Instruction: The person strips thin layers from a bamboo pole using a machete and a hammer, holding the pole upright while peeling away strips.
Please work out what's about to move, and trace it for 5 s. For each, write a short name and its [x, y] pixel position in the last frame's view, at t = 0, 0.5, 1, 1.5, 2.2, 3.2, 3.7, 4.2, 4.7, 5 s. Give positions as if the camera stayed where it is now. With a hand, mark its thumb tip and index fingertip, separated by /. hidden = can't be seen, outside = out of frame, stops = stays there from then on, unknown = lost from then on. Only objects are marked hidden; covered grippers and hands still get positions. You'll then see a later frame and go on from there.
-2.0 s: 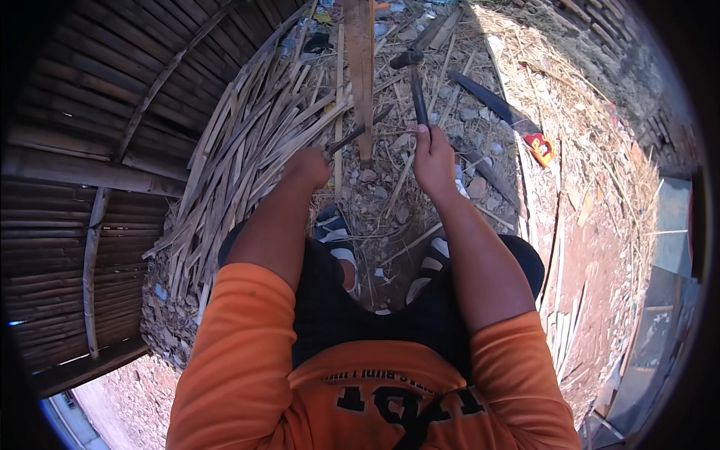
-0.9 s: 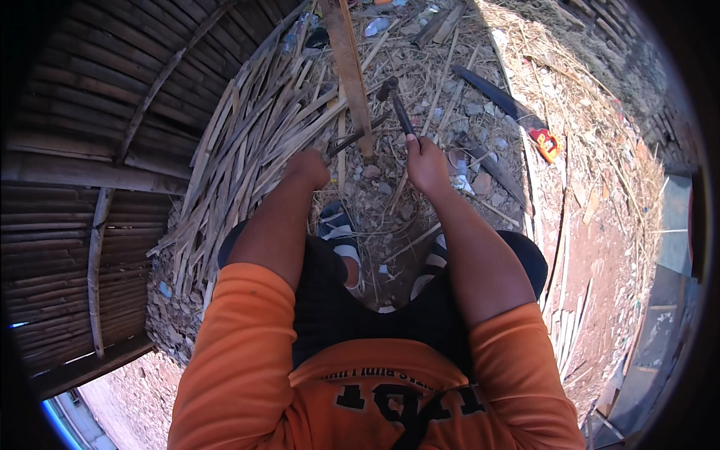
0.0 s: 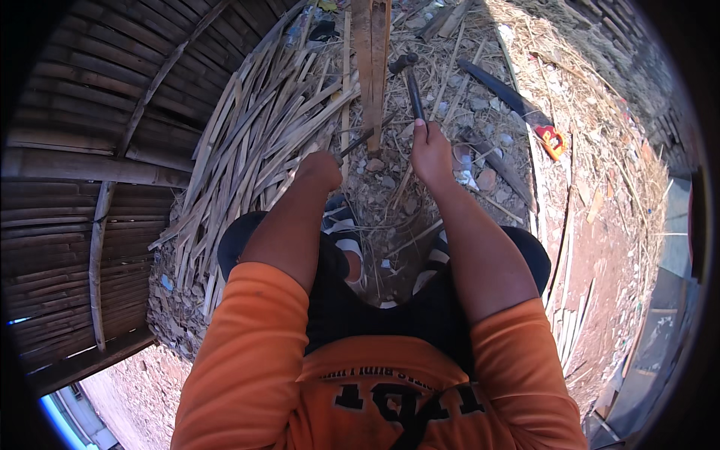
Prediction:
hammer with dark handle: [414, 92] [412, 103] [404, 132] [402, 133] [410, 105] [399, 140] [396, 132] [402, 119] [403, 109] [397, 132]
wide bamboo slat: [369, 58] [368, 56] [368, 58] [365, 60] [363, 65] [350, 68] [352, 71] [350, 67] [345, 69] [343, 67]
right hand: [416, 122]/[417, 131] [415, 132]/[419, 140] [411, 149]/[418, 158] [411, 151]/[419, 161] [414, 133]/[417, 144] [406, 150]/[411, 159] [404, 150]/[409, 160] [406, 137]/[409, 149] [404, 138]/[407, 147] [402, 149]/[408, 158]

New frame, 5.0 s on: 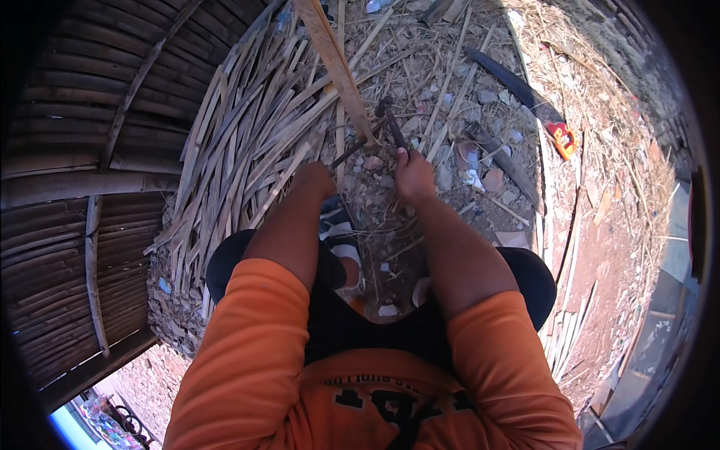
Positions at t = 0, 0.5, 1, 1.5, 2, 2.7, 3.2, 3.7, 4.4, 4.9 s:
hammer with dark handle: [395, 128] [406, 107] [403, 108] [393, 124] [393, 149] [394, 134] [388, 161] [393, 147] [473, 125] [466, 135]
machete with wooden handle: [350, 152] [350, 151] [348, 153] [350, 154] [355, 160] [350, 160] [352, 164] [353, 163] [361, 158] [368, 144]
wide bamboo slat: [333, 56] [329, 60] [327, 65] [333, 65] [327, 61] [306, 62] [295, 64] [242, 128] hidden hidden
narrow bamboo strip: hidden hidden hidden hidden [363, 62] [332, 64] [280, 93] [246, 175] [297, 266] [334, 271]
left hand: [328, 185]/[319, 181] [325, 186]/[320, 180] [326, 188]/[320, 182] [329, 187]/[323, 184] [333, 192]/[328, 186] [332, 193]/[329, 188] [331, 194]/[329, 188] [332, 195]/[327, 191] [345, 190]/[331, 185] [362, 174]/[350, 182]
right hand: [400, 149]/[407, 156] [406, 137]/[410, 149] [402, 143]/[407, 151] [399, 152]/[403, 161] [398, 157]/[405, 166] [399, 155]/[402, 166] [396, 167]/[404, 177] [399, 162]/[404, 173] [455, 127]/[454, 143] [361, 163]/[358, 177]

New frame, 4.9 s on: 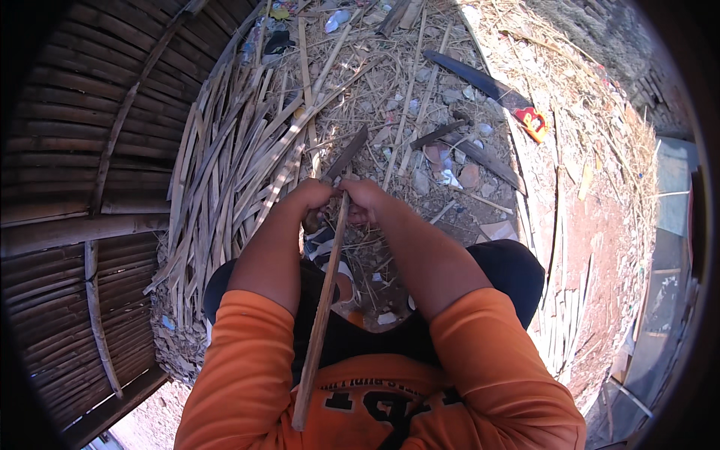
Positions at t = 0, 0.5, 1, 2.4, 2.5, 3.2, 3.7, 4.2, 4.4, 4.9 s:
machete with wooden handle: [342, 161] [310, 123] [283, 81] [402, 52] [395, 35] [334, 76] [356, 79] [335, 99] [363, 62] [345, 93]
wide bamboo slat: hidden hidden hidden [272, 221] [269, 218] [305, 76] [390, 76] [369, 90] [351, 86] [368, 89]
narrow bamboo strip: [327, 287] [399, 220] [498, 13] hidden hidden hidden hidden hidden hidden hidden
left hand: [340, 190]/[329, 200] [320, 148]/[313, 165] [280, 105]/[298, 120] [252, 268]/[241, 268] [241, 265]/[229, 266] [262, 152]/[233, 167] [321, 144]/[299, 146] [297, 151]/[280, 156] [292, 153]/[276, 157] [302, 154]/[286, 153]
right hand: [337, 180]/[337, 194] [379, 89]/[377, 101] [454, 12]/[489, 15] [428, 145]/[435, 146] [419, 144]/[430, 142] [421, 153]/[436, 127] [445, 148]/[454, 128] [438, 137]/[447, 118] [445, 136]/[454, 119] [439, 148]/[446, 127]

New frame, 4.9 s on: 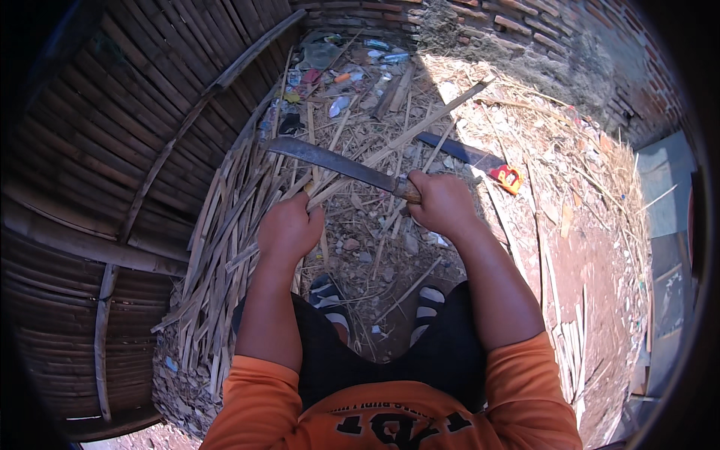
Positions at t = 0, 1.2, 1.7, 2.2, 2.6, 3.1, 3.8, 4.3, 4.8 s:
machete with wooden handle: [347, 168] [357, 155] [334, 184] [362, 151] [338, 176] [359, 156] [315, 210] [317, 216] [329, 193]
wide bamboo slat: [362, 164] [354, 161] [361, 158] [355, 161] [295, 191] [300, 210] [292, 222] [285, 236] [279, 225]
left hand: [316, 211]/[304, 210] [310, 203]/[295, 205] [301, 203]/[290, 205] [295, 209]/[285, 208] [242, 245]/[232, 247] [242, 283]/[232, 288] [226, 297]/[220, 301] [225, 308]/[218, 313] [216, 308]/[208, 311]
right hand: [416, 205]/[420, 188] [416, 199]/[422, 188] [414, 200]/[415, 184] [431, 187]/[434, 173] [418, 196]/[420, 182] [419, 196]/[423, 184] [389, 215]/[391, 201] [395, 214]/[396, 200] [408, 208]/[409, 193]

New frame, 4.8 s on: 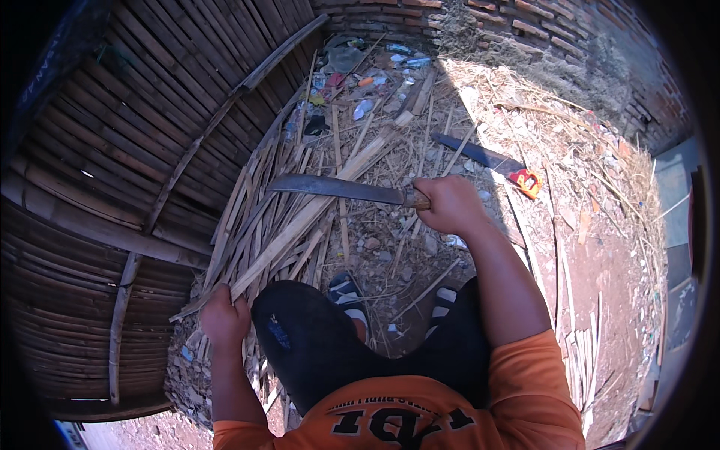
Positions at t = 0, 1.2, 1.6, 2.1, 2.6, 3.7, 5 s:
machete with wooden handle: [352, 190] [398, 127] [443, 96] [404, 104] [370, 144] [355, 190] [364, 168]
wide bamboo slat: [304, 219] [311, 171] [349, 101] [367, 101] [314, 168] [393, 134] [393, 154]
left hand: [237, 296]/[230, 299] [258, 250]/[248, 255] [347, 155]/[353, 160] [373, 149]/[363, 144] [178, 132]/[185, 85] [341, 200]/[320, 207] [335, 210]/[312, 213]
right hand: [427, 207]/[429, 192] [420, 196]/[427, 188] [413, 183]/[421, 175] [409, 202]/[415, 183] [428, 232]/[427, 211] [430, 206]/[435, 195] [436, 195]/[442, 183]

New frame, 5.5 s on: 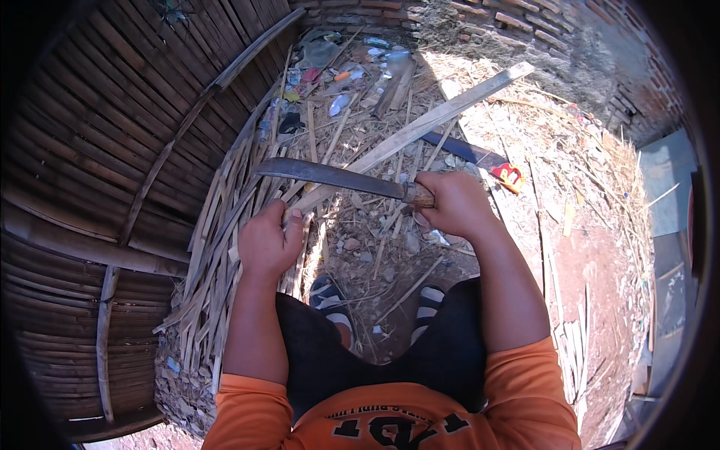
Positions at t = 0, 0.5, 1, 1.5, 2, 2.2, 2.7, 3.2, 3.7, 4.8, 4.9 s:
machete with wooden handle: [349, 180] [349, 174] [380, 125] [381, 140] [377, 146] [367, 151] [405, 128] [371, 147] [382, 140] [378, 129] [398, 114]
wide bamboo slat: [377, 155] [375, 142] [371, 147] [374, 153] [365, 157] [364, 154] [371, 156] [363, 145] [374, 168] [348, 143] [349, 141]
left hand: [305, 212]/[285, 218] [303, 209]/[292, 209] [299, 210]/[289, 214] [302, 213]/[292, 219] [295, 214]/[285, 220] [293, 213]/[284, 218] [294, 217]/[282, 223] [300, 218]/[290, 217] [312, 221]/[291, 227] [281, 221]/[271, 221] [269, 227]/[260, 228]
right hand: [425, 202]/[428, 187] [423, 199]/[427, 183] [425, 182]/[434, 172] [437, 188]/[436, 178] [435, 190]/[438, 180] [440, 183]/[442, 176] [445, 179]/[450, 171] [432, 183]/[438, 172] [435, 183]/[442, 171] [445, 173]/[450, 163] [451, 168]/[457, 160]

